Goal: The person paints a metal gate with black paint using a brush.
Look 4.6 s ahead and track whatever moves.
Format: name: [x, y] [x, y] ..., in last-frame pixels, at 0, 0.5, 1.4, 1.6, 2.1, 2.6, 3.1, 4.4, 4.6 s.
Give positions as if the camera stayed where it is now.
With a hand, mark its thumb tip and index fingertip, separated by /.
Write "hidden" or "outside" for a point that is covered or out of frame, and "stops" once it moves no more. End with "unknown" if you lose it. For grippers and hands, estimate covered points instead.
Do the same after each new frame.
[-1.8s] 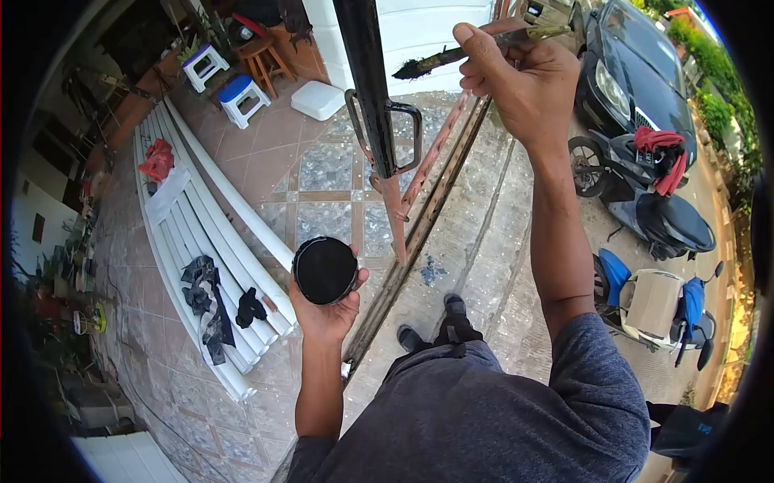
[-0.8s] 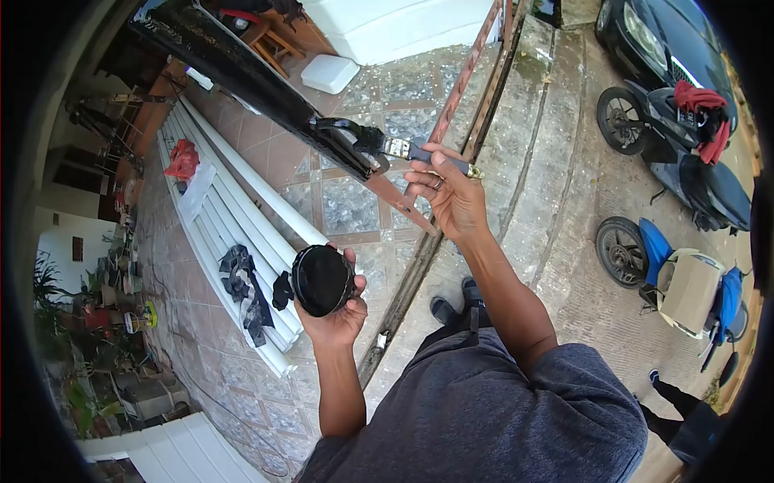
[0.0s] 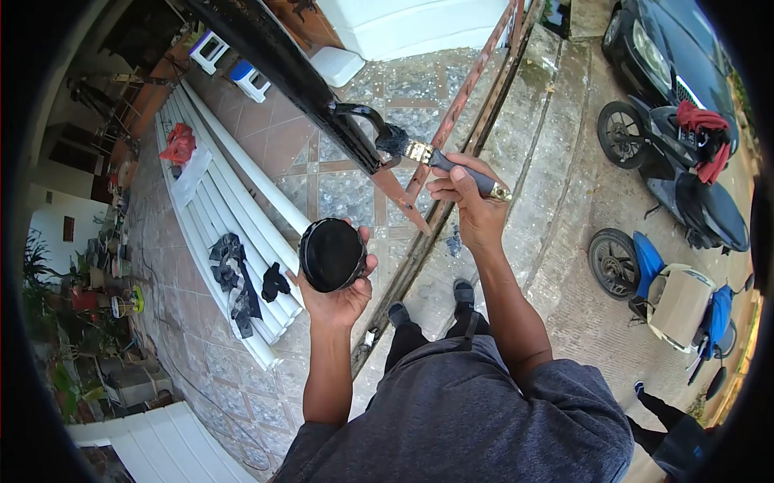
paintbrush with dark handle: [438, 161] [444, 185] [369, 205] [380, 210] [369, 206] [369, 219] [370, 200] [379, 219] [397, 218]
round cup of black paint: [333, 255] [300, 248] [289, 253] [285, 253] [288, 254] stops
left hand: [308, 245]/[343, 218] [278, 232]/[319, 220] [265, 236]/[306, 227] [262, 237]/[302, 229] [267, 237]/[305, 230] [267, 239]/[305, 232] stops
right hand: [459, 168]/[450, 156] [461, 203]/[459, 187] [380, 218]/[362, 206] [387, 216]/[378, 204] [370, 207]/[370, 200] [373, 225]/[365, 215] [372, 204]/[363, 191] [378, 222]/[376, 212] [395, 220]/[393, 208]

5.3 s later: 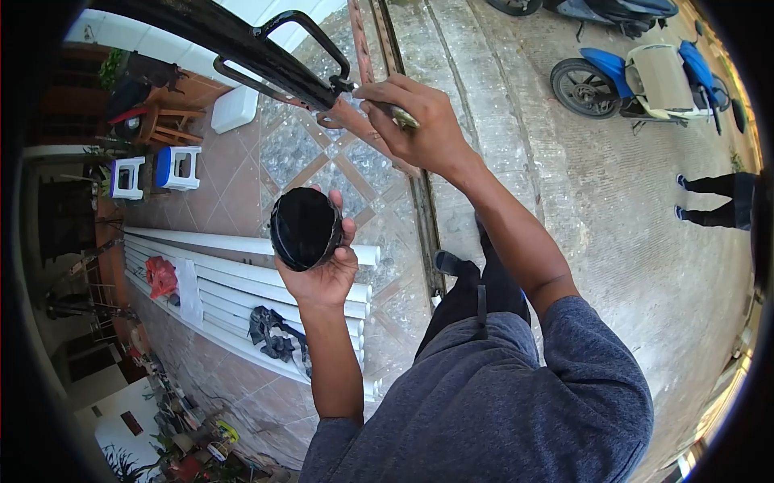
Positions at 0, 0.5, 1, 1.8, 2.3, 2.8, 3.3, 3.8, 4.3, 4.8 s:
paintbrush with dark handle: [374, 100] [416, 61] [378, 37] outside outside outside outside outside outside outside
round cup of black paint: [305, 229] [307, 222] [307, 216] [311, 211] [317, 206] [327, 192] [347, 143] [364, 123] [387, 102] [372, 105]
left hand: [277, 225]/[311, 186] [279, 218]/[313, 180] [277, 212]/[310, 173] [279, 206]/[314, 166] [285, 205]/[319, 165] [290, 190]/[328, 152] [301, 142]/[337, 95] [307, 129]/[348, 78] [329, 102]/[387, 57] [313, 112]/[357, 64]
right hand: [371, 107]/[365, 93] [416, 48]/[411, 51] [374, 26]/[378, 33] outside outside outside outside outside outside outside

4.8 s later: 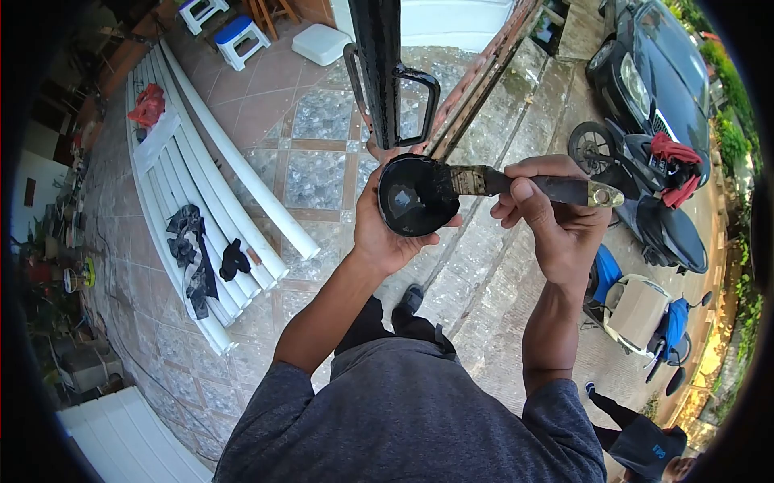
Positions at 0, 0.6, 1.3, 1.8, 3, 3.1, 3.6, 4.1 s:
paintbrush with dark handle: [518, 186] [531, 98] [538, 90] [504, 109] [452, 176] [429, 158] [436, 155] [458, 164]
round cup of black paint: [416, 196] [419, 171] [391, 172] [380, 195] [327, 189] [317, 189] [288, 181] [310, 186]
left hand: [376, 161]/[435, 158] [380, 145]/[448, 143] [354, 153]/[417, 139] [358, 173]/[407, 158] [304, 167]/[360, 157] [292, 163]/[354, 157] [263, 155]/[325, 153] [286, 159]/[346, 159]
right hand: [521, 180]/[518, 170] [560, 98]/[543, 92] [542, 81]/[536, 77] [502, 105]/[494, 109] [448, 170]/[448, 168] [426, 150]/[427, 149] [442, 152]/[442, 148] [473, 166]/[466, 159]

